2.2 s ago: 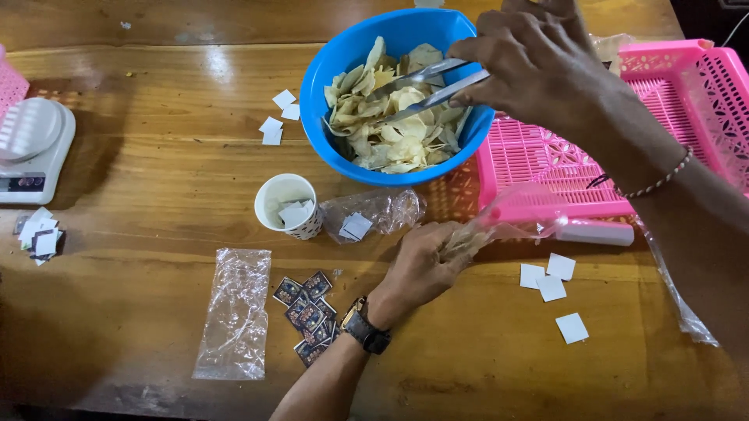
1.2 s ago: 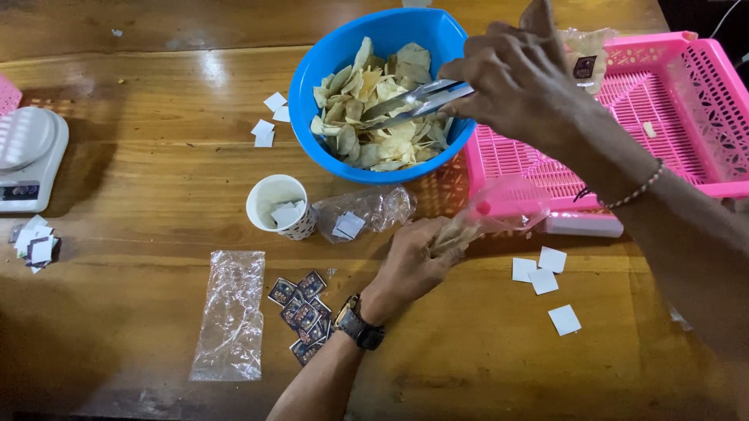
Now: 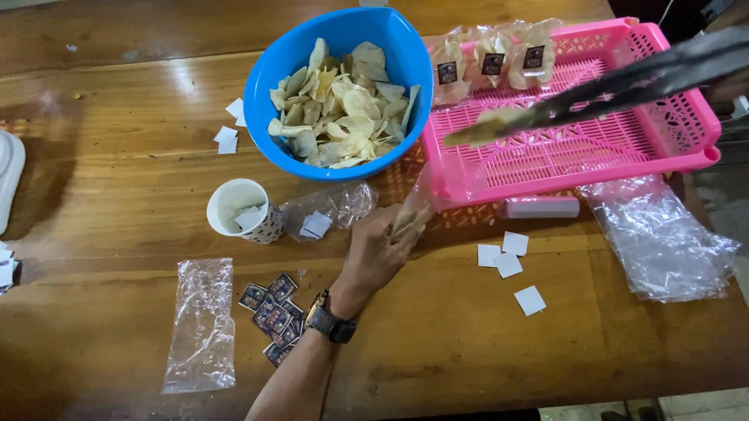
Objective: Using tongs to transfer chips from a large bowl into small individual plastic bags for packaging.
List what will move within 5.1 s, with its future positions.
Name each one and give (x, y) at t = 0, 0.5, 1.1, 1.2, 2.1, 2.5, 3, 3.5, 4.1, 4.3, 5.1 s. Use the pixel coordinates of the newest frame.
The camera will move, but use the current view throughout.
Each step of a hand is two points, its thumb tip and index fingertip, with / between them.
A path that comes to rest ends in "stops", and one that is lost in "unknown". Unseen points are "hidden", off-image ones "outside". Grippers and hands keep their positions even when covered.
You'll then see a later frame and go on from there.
metal tongs: (518, 98) (585, 136) (469, 188) (460, 188) (493, 151) (479, 165) (476, 166) (502, 156) (452, 205) (456, 203) (518, 121)
small portion of chips: (408, 139) (458, 183) (420, 225) (416, 224) (418, 198) (417, 219) (414, 217) (424, 214) (413, 226) (413, 229) hidden
left hand: (424, 228)/(416, 225) (428, 227)/(415, 235) (432, 238)/(433, 225) (432, 240)/(426, 230) (427, 234)/(435, 223) (428, 236)/(430, 234) (436, 240)/(442, 208) (427, 231)/(430, 236) (436, 245)/(433, 227) (436, 245)/(435, 217) (424, 234)/(424, 212)

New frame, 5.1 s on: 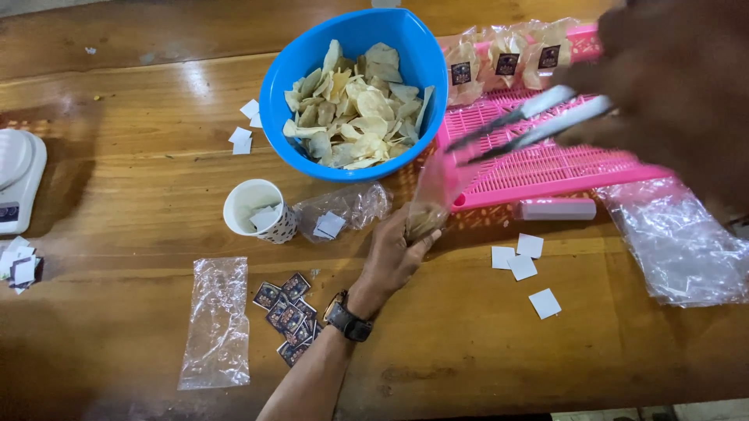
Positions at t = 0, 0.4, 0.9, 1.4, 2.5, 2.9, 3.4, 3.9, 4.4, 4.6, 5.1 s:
metal tongs: (538, 120) (445, 63) (426, 71) (430, 81) (427, 98) (469, 74) (586, 93) (557, 128) (537, 110) (535, 108) (476, 77)
bunch of pale chips: hidden hidden hidden hidden (367, 106) (383, 102) (440, 127) (421, 213) (421, 213) (427, 217) (427, 213)
left hand: (437, 235)/(437, 212) (438, 236)/(438, 224) (440, 239)/(442, 218) (441, 239)/(439, 216) (439, 238)/(437, 221) (435, 235)/(429, 237) (438, 234)/(412, 241) (441, 236)/(438, 227) (444, 238)/(442, 210) (446, 240)/(444, 224) (443, 235)/(445, 224)
right hand: (590, 79)/(578, 85) (512, 73)/(467, 58) (448, 85)/(442, 26) (442, 94)/(448, 40) (449, 114)/(454, 73) (485, 88)/(491, 47) (604, 118)/(587, 72) (588, 154)/(573, 94) (572, 162)/(561, 64) (564, 151)/(559, 63) (486, 103)/(497, 58)

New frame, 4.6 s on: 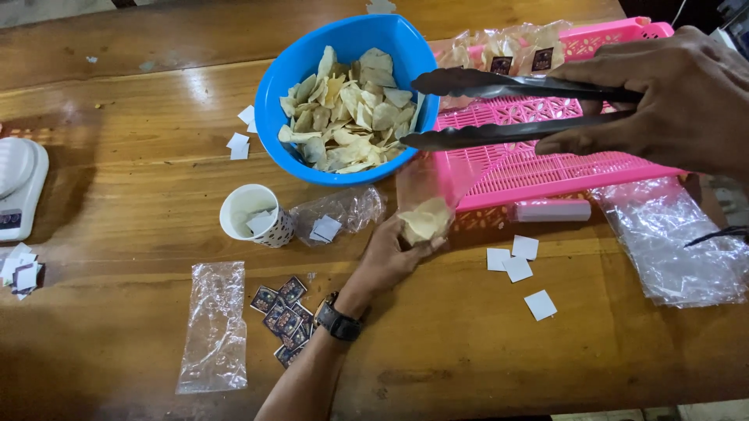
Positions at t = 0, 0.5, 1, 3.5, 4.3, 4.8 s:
metal tongs: (527, 110) (469, 81) (401, 57) (579, 91) (437, 72) (429, 90)
small clear plastic bag of chips: (425, 206) (422, 205) (429, 208) (426, 219) (420, 224) (413, 216)
left hand: (442, 241)/(440, 225) (439, 236)/(442, 225) (443, 243)/(442, 227) (438, 240)/(447, 224) (431, 241)/(429, 228) (433, 233)/(425, 201)
right hand: (556, 152)/(550, 66) (479, 106)/(490, 61) (439, 62)/(418, 30) (615, 117)/(607, 69) (475, 89)/(458, 31) (464, 101)/(446, 54)

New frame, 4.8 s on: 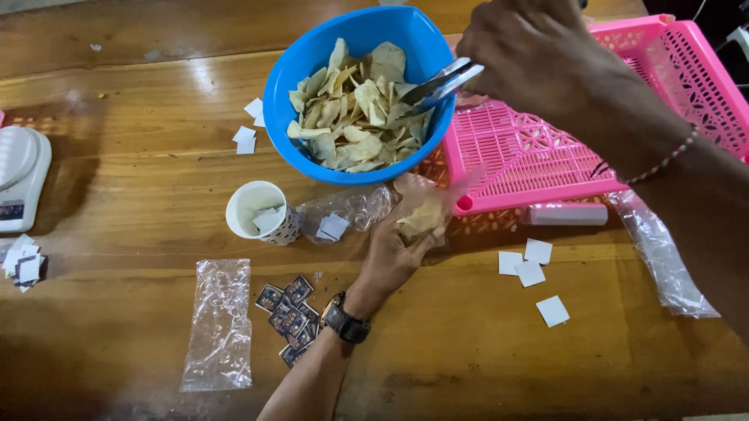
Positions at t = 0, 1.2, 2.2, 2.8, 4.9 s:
metal tongs: (447, 83) (542, 56) (526, 42) (430, 179) (408, 213)
small clear plastic bag of chips: (427, 213) (424, 215) (423, 212) (434, 222) (453, 232)
long pale chip: (404, 113) (422, 82) (405, 121) stops
left hand: (447, 231)/(440, 198) (446, 232)/(448, 220) (445, 227)/(437, 212) (454, 232)/(405, 256) (461, 242)/(455, 223)
right hand: (483, 95)/(466, 45) (556, 81)/(575, 29) (591, 81)/(610, 116) (473, 173)/(481, 180) (470, 197)/(456, 194)

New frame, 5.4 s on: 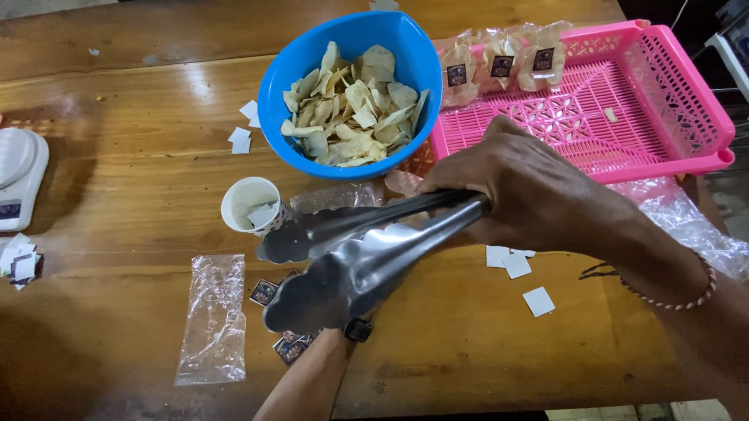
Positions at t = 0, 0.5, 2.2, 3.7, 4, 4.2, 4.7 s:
metal tongs: (374, 248) (461, 60) (406, 64) (470, 44) (520, 44) (525, 42) (502, 63)
small clear plastic bag of chips: (431, 218) (422, 209) (421, 210) (415, 206) (407, 197) stops
long pale chip: (394, 120) (394, 120) (394, 120) (382, 84) (397, 89) (407, 84) (389, 100)
left hand: (404, 255)/(402, 235) (435, 227)/(416, 209) (432, 228)/(416, 214) (428, 226)/(403, 227) (429, 219)/(414, 206) (428, 217)/(411, 193) (421, 220)/(413, 201)
right hand: (439, 247)/(426, 220) (522, 128)/(490, 132) (437, 53)/(411, 7) (561, 48)/(504, 32) (586, 56)/(539, 41) (584, 60)/(551, 44) (531, 77)/(545, 29)

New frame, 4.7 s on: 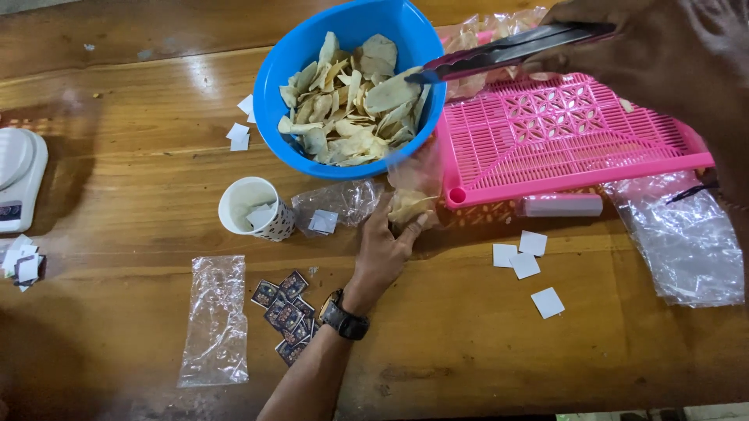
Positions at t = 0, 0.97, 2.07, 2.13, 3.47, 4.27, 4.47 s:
metal tongs: (515, 49) (468, 47) (419, 111) (418, 111) (570, 87) (546, 108) (536, 115)
round pale chip: hidden hidden (371, 137) (370, 137) (442, 108) (424, 137) (424, 151)
right hand: (546, 64)/(562, 10) (486, 87)/(506, 19) (446, 118)/(449, 75) (445, 116)/(450, 73) (609, 110)/(601, 59) (569, 124)/(563, 80) (567, 131)/(561, 83)

